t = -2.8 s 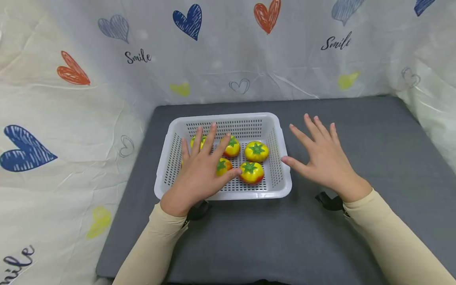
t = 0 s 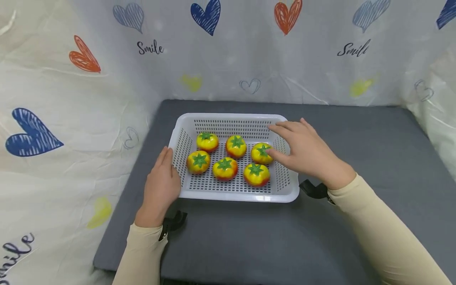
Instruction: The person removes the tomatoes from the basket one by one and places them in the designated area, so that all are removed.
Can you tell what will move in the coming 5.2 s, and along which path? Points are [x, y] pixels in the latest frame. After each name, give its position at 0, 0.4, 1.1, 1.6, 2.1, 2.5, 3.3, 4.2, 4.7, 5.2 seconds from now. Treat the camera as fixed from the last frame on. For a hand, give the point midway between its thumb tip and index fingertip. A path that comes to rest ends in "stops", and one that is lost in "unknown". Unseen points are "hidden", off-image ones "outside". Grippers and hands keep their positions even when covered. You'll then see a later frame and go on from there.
yellow-red tomato: [225, 169] [225, 169] [225, 169] [225, 169] [225, 169] [223, 170] [233, 154] [267, 131] [297, 114] [308, 122]
right hand: [269, 139] [253, 140] [232, 153] [222, 164] [222, 168] [220, 168] [232, 155] [266, 133] [295, 116] [307, 123]

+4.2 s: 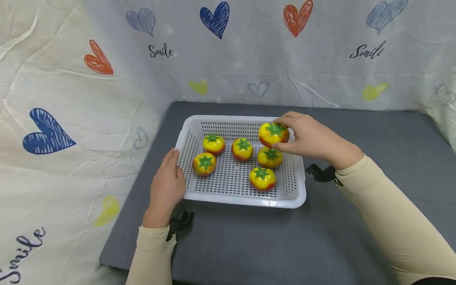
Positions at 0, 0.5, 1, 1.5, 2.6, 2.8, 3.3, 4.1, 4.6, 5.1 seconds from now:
yellow-red tomato: [274, 135] [305, 117] [317, 126] [320, 141] [317, 147] stops
right hand: [272, 136] [303, 119] [316, 126] [319, 142] [316, 147] [318, 144] [317, 131] [297, 117] [275, 114] [259, 119]

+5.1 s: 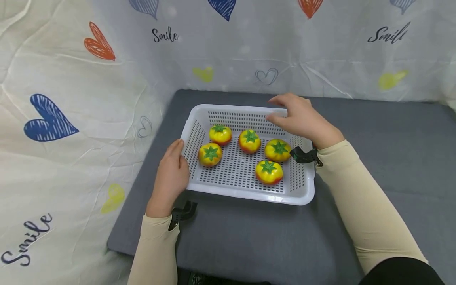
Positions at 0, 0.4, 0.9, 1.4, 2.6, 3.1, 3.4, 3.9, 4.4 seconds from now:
yellow-red tomato: [249, 141] [249, 141] [249, 141] [249, 141] [250, 141] [247, 138] [252, 135] [259, 134] [273, 130]
right hand: [268, 110] [254, 114] [247, 121] [244, 132] [244, 140] [243, 136] [247, 135] [254, 133] [268, 128]

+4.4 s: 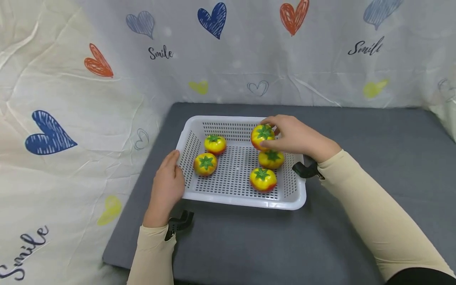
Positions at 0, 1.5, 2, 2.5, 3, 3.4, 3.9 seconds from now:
yellow-red tomato: [264, 137] [319, 131] [336, 133] [348, 140] [348, 147] stops
right hand: [259, 136] [316, 128] [334, 130] [346, 137] [347, 143] stops

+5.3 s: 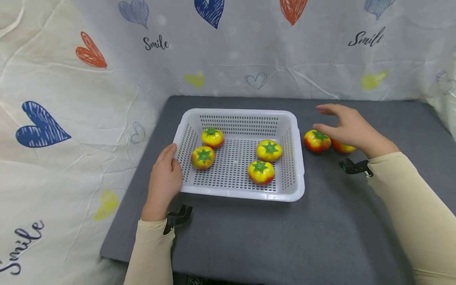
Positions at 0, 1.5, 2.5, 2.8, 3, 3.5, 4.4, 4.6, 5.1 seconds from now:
yellow-red tomato: [269, 150] [269, 150] [263, 148] [260, 146] [260, 144] [267, 144] [289, 138] [296, 137] [318, 136]
right hand: [313, 118] [258, 134] [254, 147] [251, 145] [251, 142] [261, 144] [285, 136] [292, 134] [314, 133]

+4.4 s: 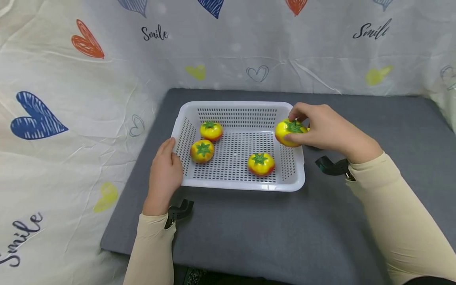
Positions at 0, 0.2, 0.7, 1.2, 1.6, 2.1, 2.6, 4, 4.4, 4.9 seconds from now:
yellow-red tomato: [291, 133] [298, 132] [320, 132] [322, 148] [324, 154] [323, 158] stops
right hand: [287, 131] [294, 129] [316, 128] [317, 144] [319, 151] [318, 155] [316, 154] [312, 138] [299, 129] [280, 126]

